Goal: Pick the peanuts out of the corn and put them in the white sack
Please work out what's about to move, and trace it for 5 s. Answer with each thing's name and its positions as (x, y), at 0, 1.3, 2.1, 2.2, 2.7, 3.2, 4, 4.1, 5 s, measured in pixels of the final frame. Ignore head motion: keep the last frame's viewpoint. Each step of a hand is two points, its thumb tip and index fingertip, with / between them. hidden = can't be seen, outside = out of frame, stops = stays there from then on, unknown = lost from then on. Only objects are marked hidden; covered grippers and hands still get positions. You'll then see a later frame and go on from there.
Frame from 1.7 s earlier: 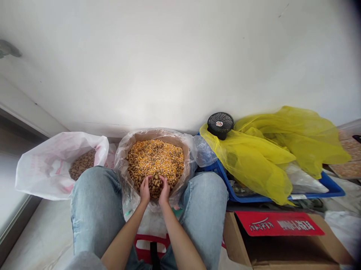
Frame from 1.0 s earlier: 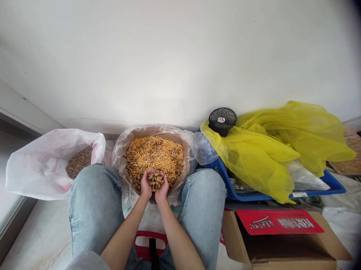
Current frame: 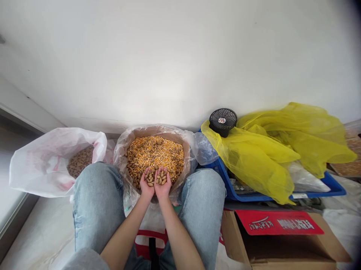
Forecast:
handful of peanuts: (156, 178) (151, 174) (63, 158) hidden hidden hidden hidden hidden hidden
left hand: (146, 173)/(146, 170) (141, 166)/(141, 166) (38, 157)/(45, 151) (33, 160)/(37, 155) (139, 156)/(142, 153) (149, 169)/(151, 166) (147, 171)/(150, 168) (147, 171)/(150, 168) (146, 175)/(149, 172)
right hand: (167, 173)/(166, 169) (162, 168)/(160, 164) unknown

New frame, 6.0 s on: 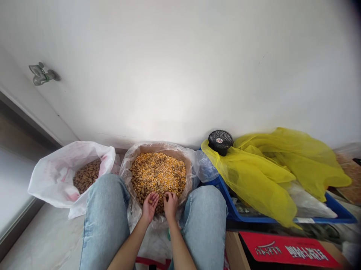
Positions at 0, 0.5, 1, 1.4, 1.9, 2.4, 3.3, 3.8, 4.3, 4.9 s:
right hand: (166, 197)/(164, 194) (162, 201)/(160, 195) (157, 199)/(154, 196) (155, 211)/(152, 202) (155, 200)/(153, 196) (152, 202)/(150, 197) (167, 195)/(165, 193) (151, 201)/(150, 195) (156, 197)/(154, 193) (158, 197)/(158, 195)

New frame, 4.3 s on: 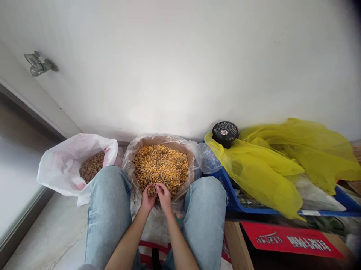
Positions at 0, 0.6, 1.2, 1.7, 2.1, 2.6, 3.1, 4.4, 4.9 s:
handful of peanuts: (152, 192) (152, 192) (150, 191) (150, 191) (151, 191) (150, 192) (150, 193) (126, 161) hidden
left hand: (150, 187)/(151, 185) (150, 186)/(151, 184) (149, 187)/(150, 184) (149, 186)/(150, 184) (149, 186)/(150, 184) (148, 186)/(149, 184) (148, 187)/(149, 184) (123, 159)/(122, 155) unknown
right hand: (158, 188)/(156, 184) (160, 188)/(160, 186) (154, 192)/(153, 189) (168, 190)/(168, 183) (160, 188)/(162, 182) (166, 190)/(165, 186) (161, 189)/(160, 187) (160, 199)/(156, 197) (161, 200)/(155, 197)

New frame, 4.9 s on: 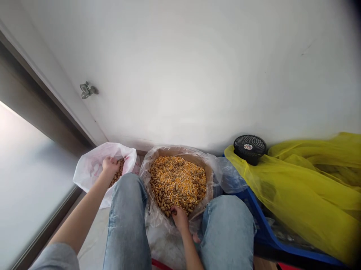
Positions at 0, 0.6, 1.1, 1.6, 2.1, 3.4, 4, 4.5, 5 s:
right hand: (176, 215)/(170, 210) (174, 206)/(173, 204) (175, 202)/(172, 198) (181, 212)/(178, 208) (174, 204)/(171, 201) (177, 207)/(174, 204) (175, 208)/(175, 204) (166, 211)/(165, 203) (180, 193)/(175, 183)

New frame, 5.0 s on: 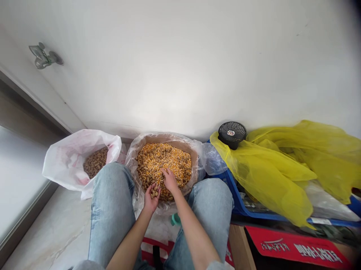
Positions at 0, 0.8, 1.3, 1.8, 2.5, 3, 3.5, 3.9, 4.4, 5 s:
right hand: (167, 179)/(162, 170) (151, 197)/(147, 191) (152, 197)/(146, 190) (164, 180)/(161, 175) (167, 175)/(166, 174) (165, 179)/(163, 176) (161, 178)/(160, 175) (154, 192)/(151, 188) (154, 191)/(151, 188) (155, 187)/(151, 185)

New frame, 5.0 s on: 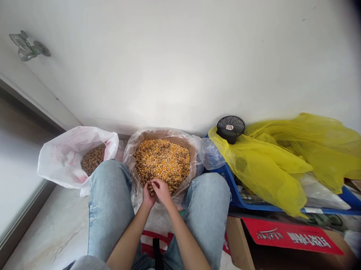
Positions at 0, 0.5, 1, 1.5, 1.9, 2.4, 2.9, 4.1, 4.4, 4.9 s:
right hand: (153, 184)/(150, 182) (171, 181)/(169, 174) (171, 178)/(170, 175) (178, 176)/(177, 174) (175, 175)/(175, 174) (165, 181)/(165, 180) (164, 182)/(165, 183) (166, 179)/(165, 184) (166, 178)/(165, 182) (156, 187)/(154, 185)

